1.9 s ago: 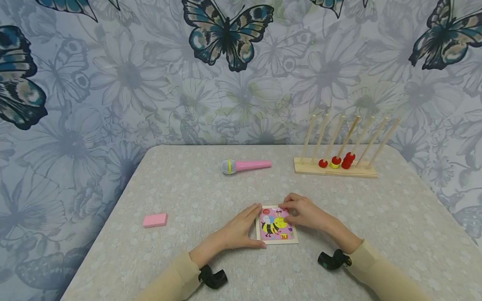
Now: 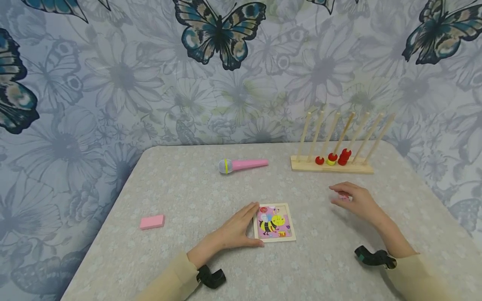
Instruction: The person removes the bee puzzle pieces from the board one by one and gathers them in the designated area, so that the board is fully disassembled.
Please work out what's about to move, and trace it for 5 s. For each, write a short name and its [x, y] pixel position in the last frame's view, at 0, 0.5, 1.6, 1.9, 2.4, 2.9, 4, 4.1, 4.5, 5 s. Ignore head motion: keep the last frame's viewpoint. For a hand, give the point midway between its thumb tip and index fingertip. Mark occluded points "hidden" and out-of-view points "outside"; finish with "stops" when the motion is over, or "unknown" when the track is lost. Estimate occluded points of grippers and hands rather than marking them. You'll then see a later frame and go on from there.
yellow bee face puzzle piece: [281, 221] [281, 221] [296, 210] [344, 210] stops
right hand: [323, 197] [277, 219] [293, 212] [338, 211] [344, 213] [342, 213] [277, 229] stops

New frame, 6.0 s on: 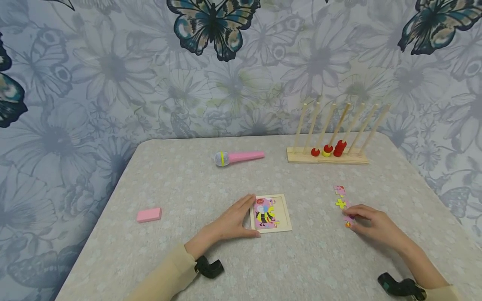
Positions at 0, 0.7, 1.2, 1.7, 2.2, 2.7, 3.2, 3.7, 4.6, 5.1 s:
pink edge puzzle piece with antenna: [270, 202] [270, 202] [267, 202] [268, 202] [268, 201] [269, 200] [269, 201] [271, 197] [322, 190] [323, 190]
right hand: [340, 220] [269, 201] [263, 203] [262, 203] [262, 202] [261, 202] [261, 202] [267, 197] [318, 190] [268, 203]

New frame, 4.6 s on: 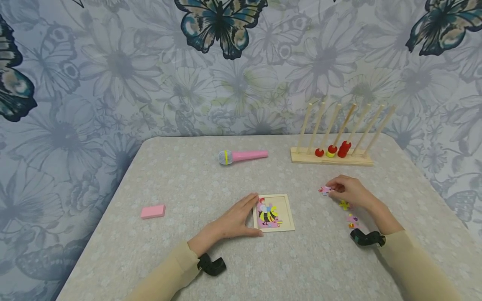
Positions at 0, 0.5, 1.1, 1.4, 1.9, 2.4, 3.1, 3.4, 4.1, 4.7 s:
striped bee body puzzle piece: [272, 212] [272, 212] [272, 212] [272, 211] [272, 210] [303, 202] [332, 204] stops
right hand: [322, 191] [272, 202] [264, 211] [263, 211] [261, 210] [293, 202] [321, 203] [295, 204] [267, 222] [265, 223]

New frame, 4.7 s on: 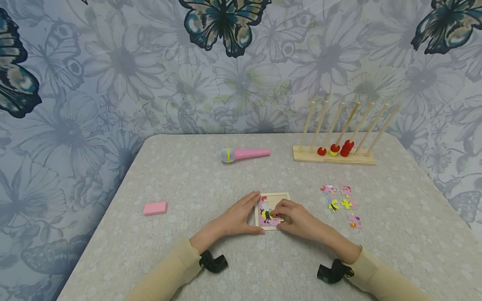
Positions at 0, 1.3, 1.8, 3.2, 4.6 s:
pink bee legs puzzle piece: [275, 220] [282, 218] [336, 220] stops
pink corner puzzle piece with red logo: [264, 200] [264, 200] [264, 200] [263, 199] [312, 187]
right hand: [266, 221] [275, 218] [329, 218] [258, 203] [308, 188]

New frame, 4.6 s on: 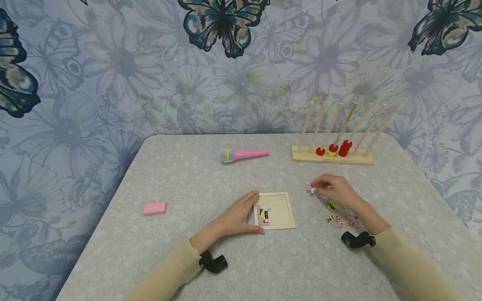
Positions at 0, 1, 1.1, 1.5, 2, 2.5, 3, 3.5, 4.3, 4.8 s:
bee wing and stripe puzzle piece: [264, 212] [264, 212] [264, 212] [263, 211] [264, 210] [264, 210] [263, 211] [263, 211] [264, 210] [293, 199]
right hand: [307, 188] [263, 205] [259, 207] [257, 210] [256, 210] [256, 209] [255, 210] [254, 209] [255, 208] [286, 199]

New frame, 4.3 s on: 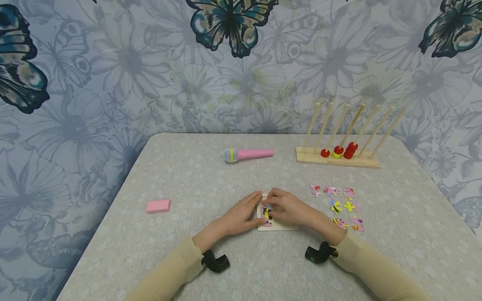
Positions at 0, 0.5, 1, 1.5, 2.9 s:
bee wing and stripe puzzle piece: [267, 211] [296, 201] [319, 205] hidden [319, 205]
right hand: [259, 208] [290, 200] [314, 203] [286, 200] [256, 219]

